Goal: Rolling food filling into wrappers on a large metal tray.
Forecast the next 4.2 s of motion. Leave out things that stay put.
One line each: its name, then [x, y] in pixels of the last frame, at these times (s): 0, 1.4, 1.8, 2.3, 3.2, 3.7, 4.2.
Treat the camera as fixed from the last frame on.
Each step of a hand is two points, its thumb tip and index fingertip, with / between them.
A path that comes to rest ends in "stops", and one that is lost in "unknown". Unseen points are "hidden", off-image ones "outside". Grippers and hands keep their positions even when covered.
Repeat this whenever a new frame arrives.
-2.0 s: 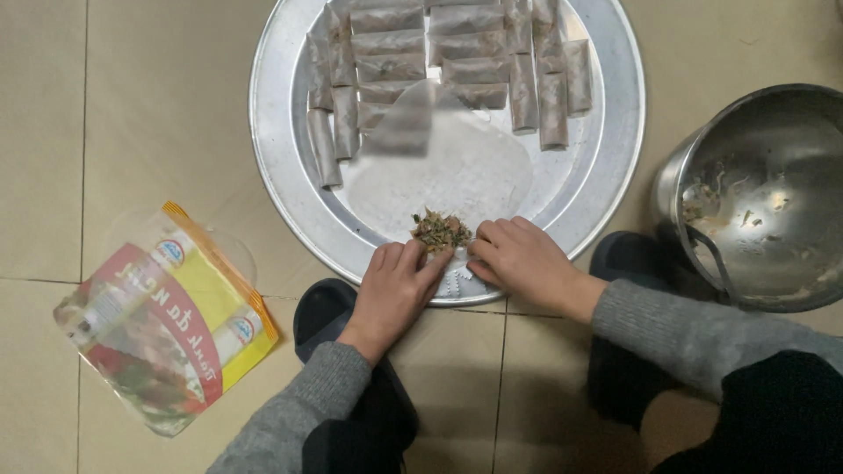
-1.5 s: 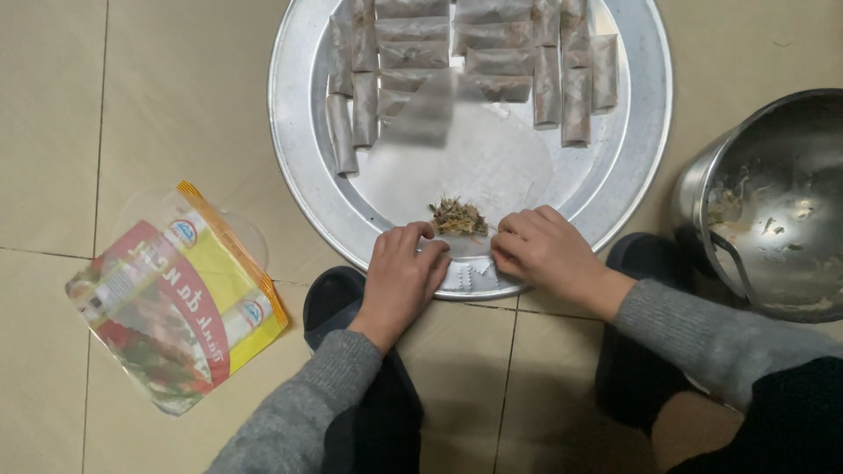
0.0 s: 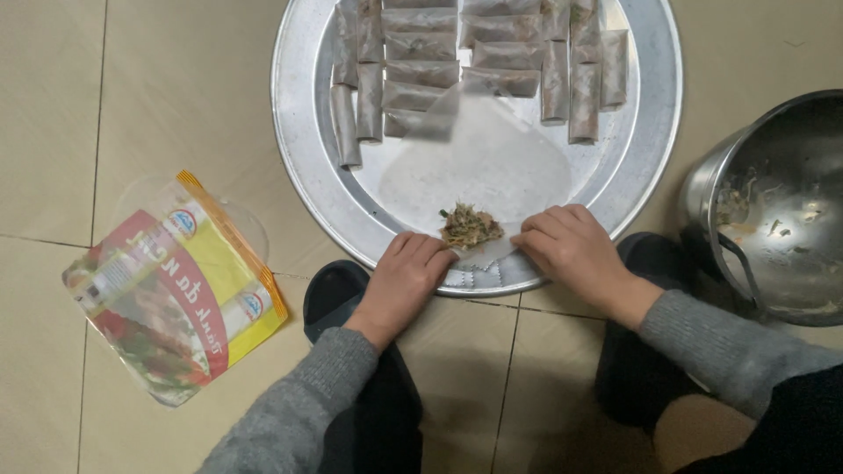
rice paper spring roll with filling: [472, 204] [471, 202] [473, 191] [473, 186] [474, 200] [476, 203] [491, 185]
left hand: [452, 259]/[453, 254] [459, 251]/[461, 211] [453, 205]/[444, 207] [462, 195]/[466, 170] [471, 235]/[469, 202] [469, 234]/[465, 201] [474, 196]/[481, 174]
right hand: [519, 239]/[521, 239] [498, 223]/[504, 222] [499, 191]/[508, 185] [485, 210]/[477, 180] [480, 233]/[476, 206] [483, 233]/[483, 207] [513, 170]/[520, 162]

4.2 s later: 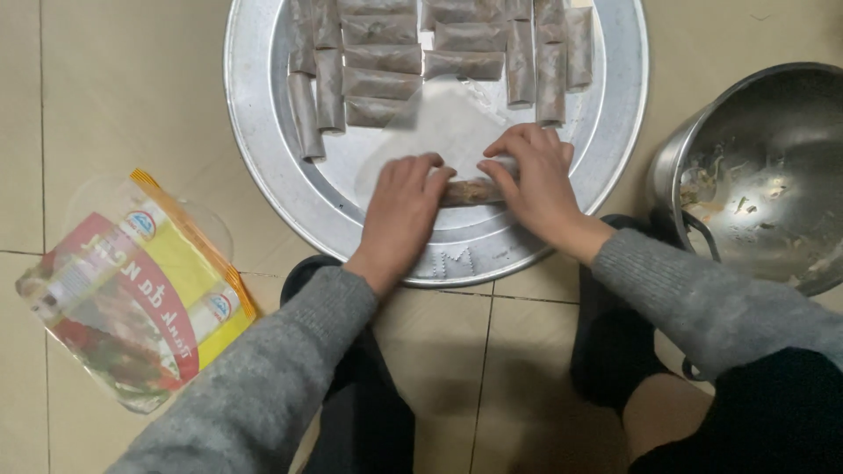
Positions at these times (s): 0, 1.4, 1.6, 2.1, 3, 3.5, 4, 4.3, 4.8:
rice paper spring roll with filling: [461, 184] [434, 163] [430, 168] [409, 182] [422, 181] stops
left hand: [443, 196]/[450, 174] [452, 237]/[463, 174] [436, 239]/[429, 175] [388, 225]/[378, 221] [416, 228]/[402, 214] [421, 232]/[422, 203] [426, 239]/[440, 219] [429, 238]/[443, 219] [431, 240]/[449, 216]
right hand: [481, 168]/[488, 160] [480, 226]/[487, 175] [460, 231]/[464, 177] [429, 256]/[426, 202] [436, 254]/[425, 210] [459, 259]/[449, 240] [481, 240]/[475, 229] [467, 256]/[464, 250] [468, 234]/[447, 215]

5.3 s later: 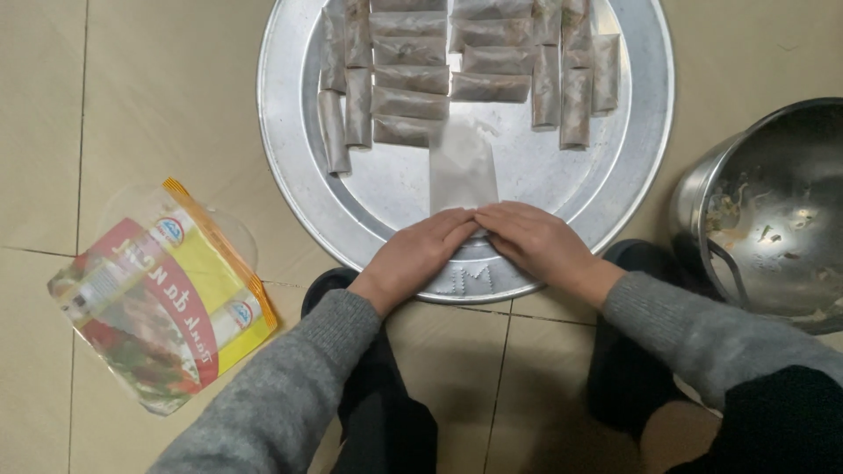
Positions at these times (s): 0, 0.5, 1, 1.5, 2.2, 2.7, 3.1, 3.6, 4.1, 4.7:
rice paper spring roll with filling: [462, 191] [469, 206] [467, 200] [466, 204] [464, 200] [469, 184] [471, 180] [470, 179] [463, 172] [467, 165]
left hand: [453, 242]/[477, 221] [454, 241]/[457, 216] [450, 200]/[444, 190] [446, 220]/[447, 202] [447, 219]/[442, 197] [446, 190]/[435, 177] [444, 198]/[450, 180] [443, 195]/[454, 166] [442, 178]/[438, 168] [445, 164]/[444, 153]
right hand: [495, 234]/[480, 214] [499, 229]/[489, 214] [490, 197]/[487, 191] [493, 224]/[485, 200] [489, 210]/[482, 198] [494, 184]/[497, 176] [492, 193]/[486, 173] [493, 186]/[486, 168] [494, 168]/[483, 158] [492, 154]/[485, 134]

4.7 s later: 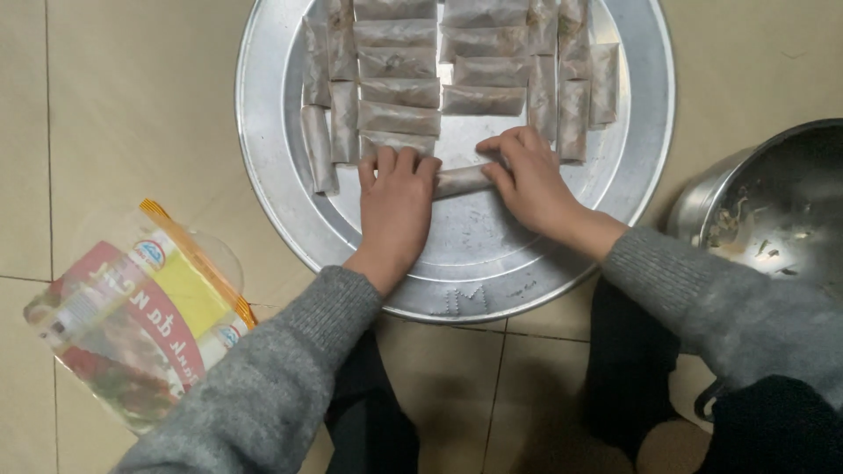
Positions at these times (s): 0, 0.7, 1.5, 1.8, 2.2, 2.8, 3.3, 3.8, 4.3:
rice paper spring roll with filling: [462, 180] [469, 193] [454, 211] [423, 211] [446, 228] [477, 237] [479, 119] [480, 102] [481, 103]
left hand: [439, 180]/[438, 169] [462, 224]/[455, 189] [464, 226]/[470, 244] [442, 224]/[446, 216] [450, 234]/[455, 232] [471, 241]/[461, 219] [468, 109]/[471, 109] [464, 98]/[464, 101] [470, 116]/[473, 112]
right hand: [488, 169]/[480, 148] [520, 206]/[511, 196] [538, 182]/[522, 198] [491, 371]/[473, 337] [491, 248]/[480, 260] [487, 265]/[490, 248] [505, 271]/[494, 263] [503, 274]/[494, 263] [500, 280]/[493, 268]

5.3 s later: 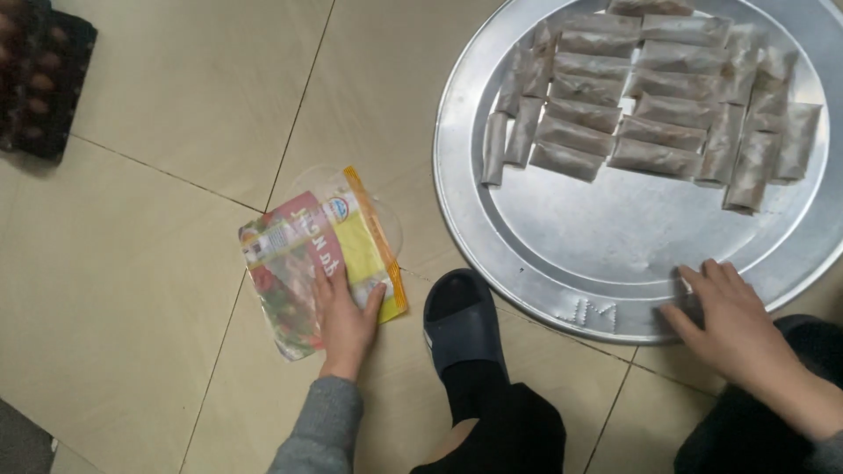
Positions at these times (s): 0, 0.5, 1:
translucent rice paper sheet: [336, 237] [304, 222] [591, 254]
left hand: [378, 288]/[340, 266] [332, 264]/[322, 266] [531, 292]/[549, 293]
right hand: [664, 311]/[684, 274] [645, 314]/[659, 283] [799, 220]/[669, 216]

